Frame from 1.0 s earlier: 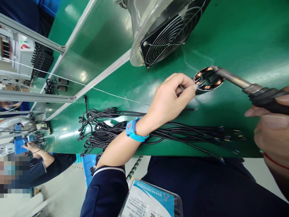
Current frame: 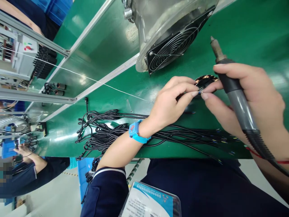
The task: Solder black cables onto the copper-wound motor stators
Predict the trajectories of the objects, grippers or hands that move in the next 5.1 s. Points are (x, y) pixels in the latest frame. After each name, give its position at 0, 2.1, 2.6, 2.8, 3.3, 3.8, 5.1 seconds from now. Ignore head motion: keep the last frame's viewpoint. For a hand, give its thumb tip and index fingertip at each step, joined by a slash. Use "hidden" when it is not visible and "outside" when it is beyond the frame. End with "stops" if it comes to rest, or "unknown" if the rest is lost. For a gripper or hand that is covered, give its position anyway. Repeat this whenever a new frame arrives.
soldering iron: (233, 89) hidden hidden hidden (231, 83) (218, 86) (226, 82)
copper-wound motor stator: (206, 84) (206, 86) (206, 86) (206, 86) (205, 84) (200, 95) (188, 91)
black power cable: (124, 127) (125, 126) (125, 126) (125, 126) (125, 127) (117, 126) (147, 118)
thin silver solder wire: (117, 90) (121, 97) (120, 97) (120, 97) (117, 95) (106, 100) (104, 80)
left hand: (198, 91)/(198, 96) (189, 94)/(192, 97) (191, 93)/(192, 97) (191, 94)/(192, 96) (190, 94)/(193, 94) (186, 91)/(182, 93) (168, 87)/(171, 94)

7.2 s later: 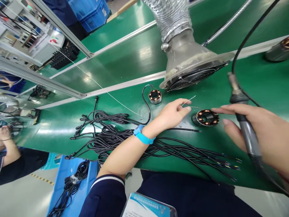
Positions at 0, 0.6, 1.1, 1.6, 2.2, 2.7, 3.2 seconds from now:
soldering iron: (239, 123) (219, 121) (223, 118) (229, 116) (268, 118) (260, 113) (249, 119)
copper-wound motor stator: (207, 118) (198, 121) (206, 120) (210, 117) (217, 113) stops
black power cable: (181, 129) (181, 129) (181, 129) (181, 129) (146, 122) stops
thin silver solder wire: (111, 96) (115, 97) (118, 97) (119, 100) (126, 90) (123, 96) (126, 91)
left hand: (193, 108)/(192, 106) (196, 110)/(190, 116) (200, 112)/(197, 119) (202, 119)/(202, 124) (206, 127)/(197, 127) (210, 126)/(205, 130) (207, 121)/(195, 133)

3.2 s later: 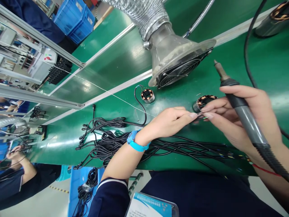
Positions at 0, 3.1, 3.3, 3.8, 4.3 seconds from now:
soldering iron: (239, 105) (227, 109) (217, 109) (212, 105) (214, 108)
copper-wound motor stator: (206, 104) (198, 111) stops
thin silver solder wire: (115, 96) (125, 95) (123, 95) (121, 97) (123, 92)
left hand: (199, 114)/(191, 127) (183, 110)/(182, 112) (182, 110)/(182, 112) (183, 109)/(181, 110) (186, 114)/(188, 117)
right hand: (202, 115)/(215, 91) (205, 112)/(206, 90) (194, 112)/(200, 91) (193, 113)/(198, 94) (193, 114)/(198, 95)

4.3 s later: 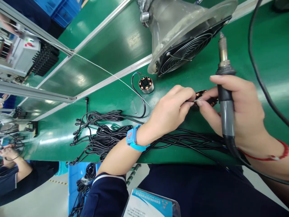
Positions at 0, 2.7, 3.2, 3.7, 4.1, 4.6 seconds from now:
soldering iron: (226, 93) hidden hidden (249, 102) (237, 102) (229, 107)
thin silver solder wire: (117, 78) (128, 89) (130, 90) (128, 88) (126, 88) (125, 86)
left hand: (190, 102)/(192, 106) (186, 103)/(189, 107) (187, 103)/(190, 106) (187, 102)/(189, 106) (192, 103)/(191, 106) (197, 102)/(197, 105)

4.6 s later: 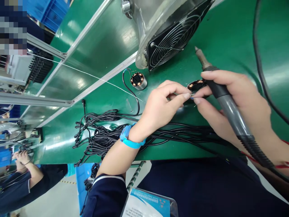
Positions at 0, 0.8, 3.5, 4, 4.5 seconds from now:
soldering iron: (222, 96) (222, 95) hidden (232, 86) (215, 92)
thin silver solder wire: (113, 85) (115, 80) (116, 94) (111, 93) (105, 98)
left hand: (189, 94)/(189, 97) (179, 96)/(183, 101) (183, 100)/(182, 101) (184, 98)/(182, 100) (184, 95)/(180, 97)
right hand: (195, 99)/(201, 74) (202, 97)/(200, 75) unknown

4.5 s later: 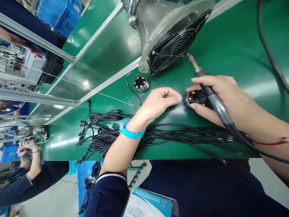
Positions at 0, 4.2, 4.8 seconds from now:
copper-wound motor stator: (196, 99) (89, 63) (89, 63)
black power cable: (127, 116) (59, 85) (59, 85)
bundle of black cables: (154, 134) (128, 136) (140, 127)
thin silver solder wire: (111, 98) (42, 115) (85, 102)
left hand: (183, 97)/(179, 99) (102, 149)/(107, 148) (133, 125)/(137, 117)

